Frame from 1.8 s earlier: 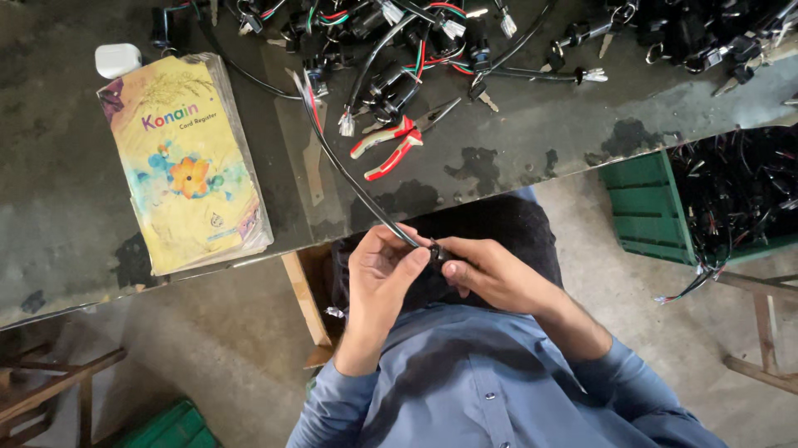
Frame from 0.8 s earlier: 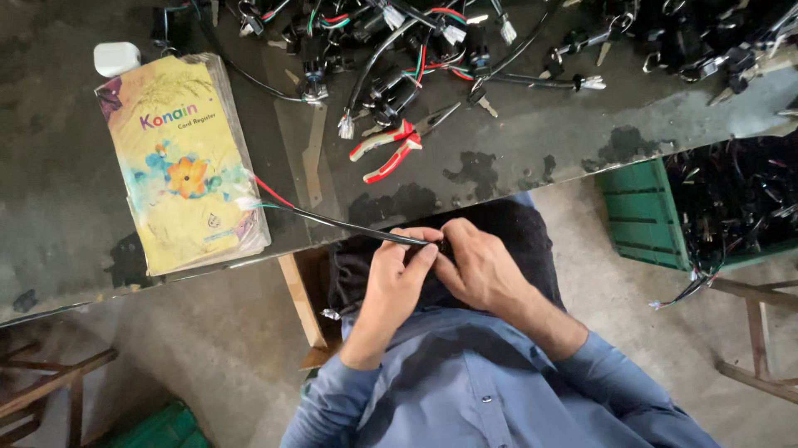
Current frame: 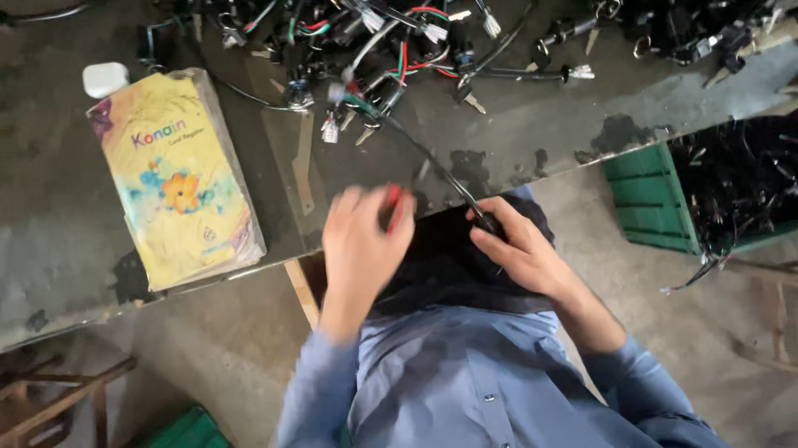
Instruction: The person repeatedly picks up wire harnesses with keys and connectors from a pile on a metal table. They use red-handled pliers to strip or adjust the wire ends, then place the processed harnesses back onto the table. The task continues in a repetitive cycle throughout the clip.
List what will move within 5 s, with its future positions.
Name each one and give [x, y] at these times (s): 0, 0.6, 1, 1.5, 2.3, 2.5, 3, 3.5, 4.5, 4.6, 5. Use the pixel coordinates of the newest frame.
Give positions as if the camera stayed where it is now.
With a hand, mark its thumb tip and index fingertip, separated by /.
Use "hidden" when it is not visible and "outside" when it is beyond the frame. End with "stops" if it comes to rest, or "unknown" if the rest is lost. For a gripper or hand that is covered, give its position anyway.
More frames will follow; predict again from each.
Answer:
red-handled pliers: [397, 202] [429, 250] [424, 265] [422, 263] [410, 245] [403, 165] [398, 133] stops
black key-switch wire harness: [446, 178] [406, 214] [391, 203] [390, 215] [639, 120] hidden hidden hidden hidden hidden hidden
black key-switch wire harness: [363, 52] [363, 52] [363, 52] [363, 52] [363, 52] [363, 52] [379, 9] [421, 170] [436, 230] [392, 211] [365, 205]
left hand: [408, 208]/[394, 199] [442, 271]/[433, 252] [434, 269]/[420, 262] [442, 265]/[429, 249] [424, 255]/[403, 242] [400, 125]/[373, 96] [397, 28]/[386, 26] [386, 162]/[366, 127] [419, 241]/[439, 259] [383, 243]/[411, 255] [399, 232]/[399, 214]
right hand: [471, 236]/[470, 217] [454, 254]/[444, 218] [445, 246]/[441, 226] [434, 257]/[444, 235] [570, 168]/[599, 154] [526, 193]/[561, 167] [459, 198]/[469, 174] [441, 250]/[442, 225] [462, 237]/[449, 216] [433, 282]/[420, 268] [440, 260]/[436, 241]

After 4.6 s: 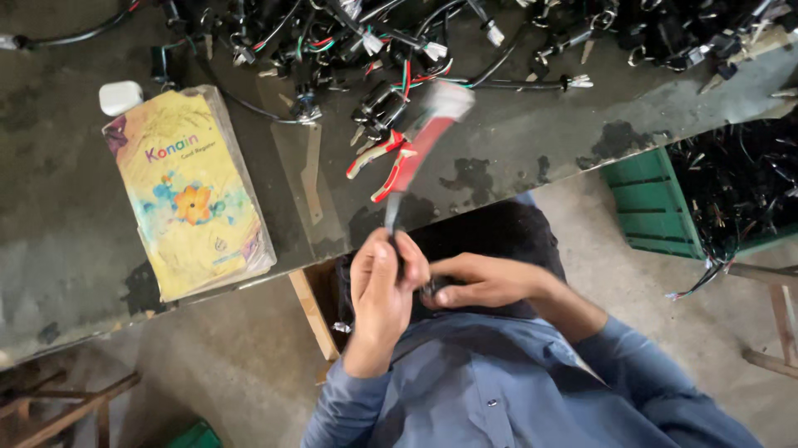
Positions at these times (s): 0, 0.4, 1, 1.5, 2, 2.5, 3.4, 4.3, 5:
red-handled pliers: [398, 144] [398, 144] [398, 144] [398, 144] [398, 144] [398, 144] [431, 282] [331, 176] [331, 176]
black key-switch wire harness: [393, 218] [366, 212] [368, 217] [360, 216] [373, 220] [372, 226] [401, 199] [385, 194] [383, 195]
left hand: [385, 252]/[413, 263] [400, 240]/[401, 222] [423, 257]/[401, 234] [419, 262]/[399, 224] [447, 259]/[445, 240] [434, 263]/[440, 253] [443, 293]/[435, 277] [434, 236]/[426, 222] [436, 242]/[435, 230]
right hand: [435, 290]/[421, 276] [441, 268]/[437, 250] [431, 272]/[431, 239] [437, 275]/[425, 260] [446, 264]/[447, 243] [446, 268]/[446, 267] [454, 256]/[443, 216] [444, 253]/[446, 222] [441, 258]/[443, 229]

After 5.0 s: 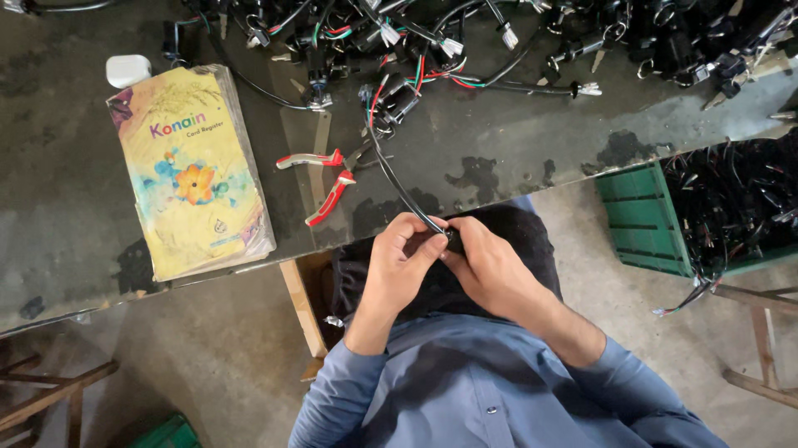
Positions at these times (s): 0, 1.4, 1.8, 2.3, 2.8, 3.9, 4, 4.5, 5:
red-handled pliers: [340, 168] [343, 224] [440, 264] [434, 262] [433, 261] [402, 215] [388, 167] [396, 152] [396, 152]
black key-switch wire harness: [399, 187] [408, 189] [396, 224] [407, 197] [402, 201] [712, 74] hidden hidden hidden
thin black harness with white connector: [248, 83] [248, 83] [248, 83] [248, 83] [248, 83] [248, 83] [248, 83] [258, 103] [277, 103]
left hand: [439, 241]/[439, 229] [359, 230]/[345, 217] [451, 273]/[444, 248] [440, 269]/[425, 260] [444, 269]/[428, 252] [421, 229]/[401, 214] [382, 178]/[370, 152] [196, 22]/[197, 24] [336, 140]/[322, 118]
right hand: [444, 257]/[448, 228] [451, 245]/[448, 219] [462, 271]/[448, 233] [456, 249]/[452, 226] [458, 248]/[461, 221] [613, 143]/[686, 130] [625, 148]/[727, 123] [492, 268]/[505, 250] [499, 263]/[506, 249]

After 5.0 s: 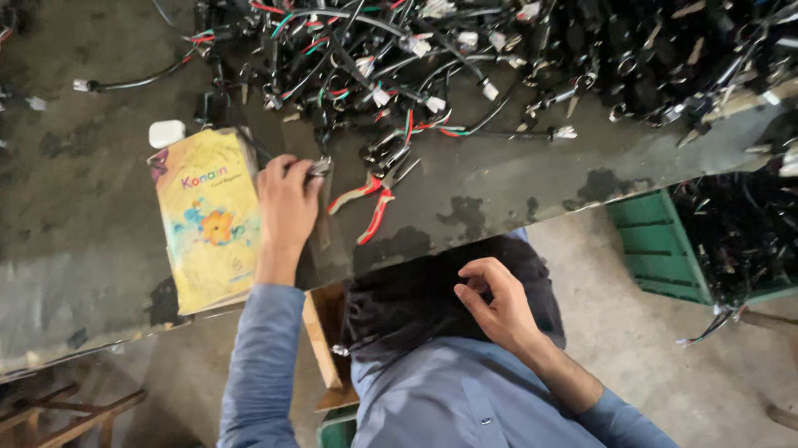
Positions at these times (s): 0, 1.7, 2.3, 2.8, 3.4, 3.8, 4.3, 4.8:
red-handled pliers: [379, 190] [381, 200] [383, 198] [394, 203] [371, 159] [398, 180] [401, 170] [404, 163]
thin black harness with white connector: [259, 152] [202, 153] stops
bunch of harnesses with colored wires: [368, 50] [355, 27] [351, 27] [369, 53] [392, 86] [395, 76] stops
heap of black key switches: [673, 56] [673, 56] [673, 56] [673, 56] [673, 56] [694, 59] [723, 41] outside
left hand: [315, 182]/[303, 164] [383, 211]/[364, 177] [385, 209]/[366, 178] [394, 218]/[382, 187] [374, 176]/[368, 155] [400, 199]/[389, 167] [401, 194]/[390, 163] [410, 192]/[398, 159]
right hand: [457, 285]/[463, 272] [395, 35]/outside [379, 29]/outside unknown

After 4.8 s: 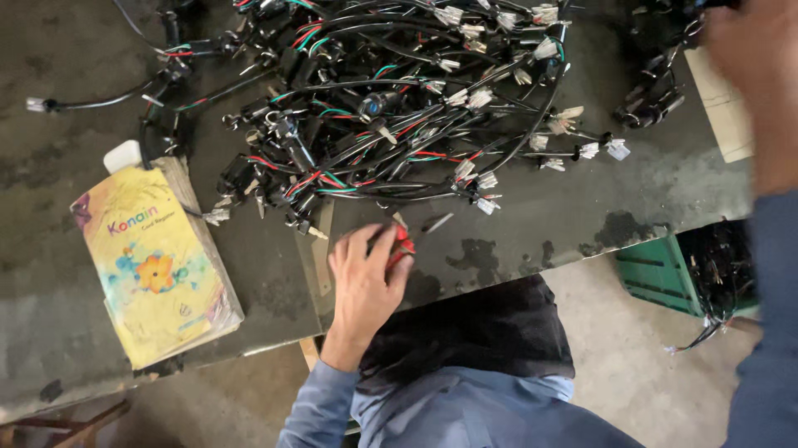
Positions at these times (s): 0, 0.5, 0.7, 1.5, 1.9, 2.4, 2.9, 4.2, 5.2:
red-handled pliers: [401, 243] [411, 276] stops
black key-switch wire harness: hidden [411, 220] [420, 233] [409, 310] [470, 311] [355, 310] [350, 365] [370, 342] [362, 320]
bunch of harnesses with colored wires: [393, 112] [411, 115] [415, 119] [377, 232] stops
heap of black key switches: [711, 37] [734, 86] [734, 86] [734, 86] [734, 86] hidden hidden hidden hidden
left hand: [409, 263]/[395, 228] [386, 235]/[387, 216] [394, 228]/[402, 215] [393, 353]/[397, 345] [433, 360]/[436, 340] [362, 337]/[390, 337] [381, 391]/[409, 381] [414, 357]/[401, 331] [437, 367]/[441, 354]
right hand: [665, 64]/[693, 17] [517, 192]/[506, 160] [531, 194]/[528, 161] [430, 249]/[426, 235] [471, 315]/[460, 310] [421, 364]/[418, 341] [441, 364]/[427, 348] [427, 367]/[423, 337] [445, 368]/[449, 366]

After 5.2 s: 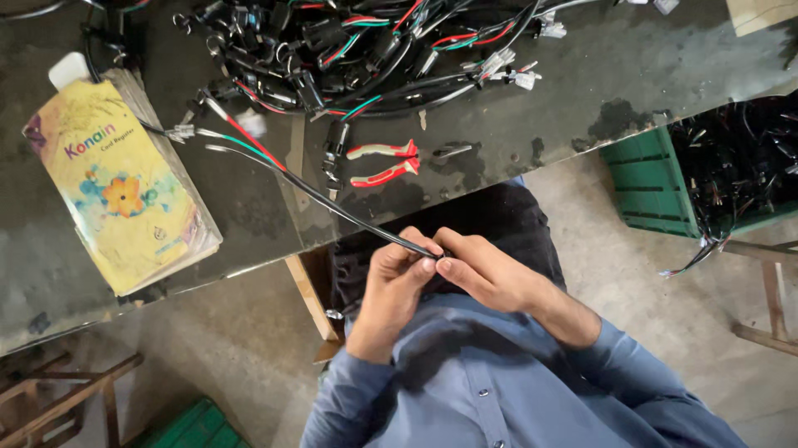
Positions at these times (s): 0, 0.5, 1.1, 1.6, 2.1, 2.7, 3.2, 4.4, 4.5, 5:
red-handled pliers: [405, 158] [403, 202] [435, 248] [418, 258] [426, 259] [432, 253] [421, 191] [410, 124] stops
black key-switch wire harness: [353, 219] [405, 162] [392, 193] [402, 176] [396, 181] [397, 182] [728, 41] hidden hidden hidden
black key-switch wire harness: [358, 109] [358, 109] [358, 109] [358, 109] [358, 109] [358, 109] [358, 109] [353, 213] [332, 243] [363, 233]
left hand: [436, 260]/[439, 247] [409, 213]/[394, 200] [446, 262]/[438, 246] [428, 276]/[419, 250] [438, 266]/[423, 256] [446, 261]/[433, 245] [435, 215]/[410, 193] [370, 241]/[395, 246] [328, 252]/[363, 253] [359, 246]/[388, 251]
right hand: [443, 263]/[448, 264] [462, 234]/[458, 207] [451, 253]/[441, 216] [455, 244]/[455, 208] [449, 242]/[448, 217] [459, 241]/[465, 217] [649, 109]/[699, 65] [423, 278]/[415, 257] [415, 273]/[413, 253] [420, 258]/[416, 236]

